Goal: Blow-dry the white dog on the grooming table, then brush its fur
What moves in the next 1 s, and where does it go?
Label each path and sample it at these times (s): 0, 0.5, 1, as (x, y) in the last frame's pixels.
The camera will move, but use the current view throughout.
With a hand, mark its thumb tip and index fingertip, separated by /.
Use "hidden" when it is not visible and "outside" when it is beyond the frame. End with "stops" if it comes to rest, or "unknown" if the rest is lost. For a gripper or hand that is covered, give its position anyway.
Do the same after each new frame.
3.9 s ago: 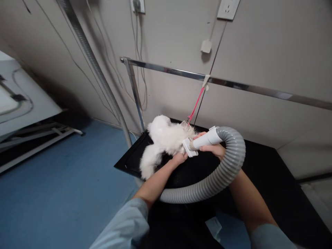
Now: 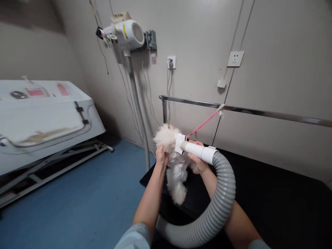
dryer hose with white nozzle: hidden (200, 172) (199, 156)
left hand: (165, 142)/(165, 143) (160, 150)/(159, 151) (161, 148)/(160, 149)

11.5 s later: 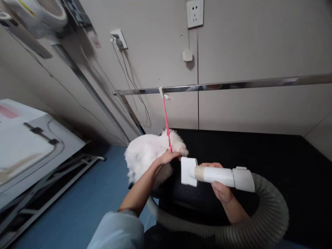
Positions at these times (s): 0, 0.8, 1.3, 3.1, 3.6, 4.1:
white dog: (150, 154) (143, 162) (138, 168) hidden (166, 190) (169, 164)
dryer hose with white nozzle: (220, 176) (207, 176) (221, 180) (244, 197) (245, 215) (209, 203)
pink leash: (167, 124) (165, 126) (164, 127) hidden (167, 142) (157, 142)
right hand: (213, 186)/(210, 170) (198, 183)/(197, 166) (212, 185)/(211, 169) (227, 204)/(228, 180) (232, 227)/(225, 199) (197, 219)/(196, 194)

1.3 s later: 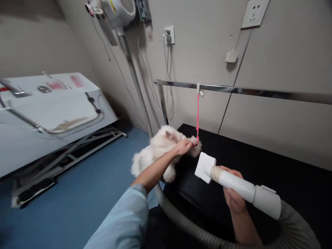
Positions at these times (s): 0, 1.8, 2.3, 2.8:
white dog: (158, 149) hidden (180, 176) (187, 155)
dryer hose with white nozzle: (239, 187) (266, 211) (261, 228) (223, 202)
right hand: (228, 187)/(229, 173) (244, 210)/(249, 188) (244, 233)/(241, 205) (208, 210)/(210, 188)

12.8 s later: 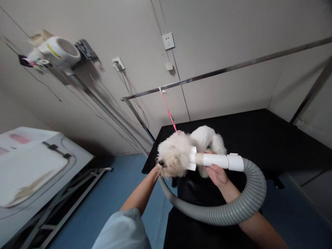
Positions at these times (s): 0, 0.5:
dryer hose with white nozzle: (217, 161) (214, 175)
right hand: (208, 163)/(211, 153) (204, 181)/(205, 164)

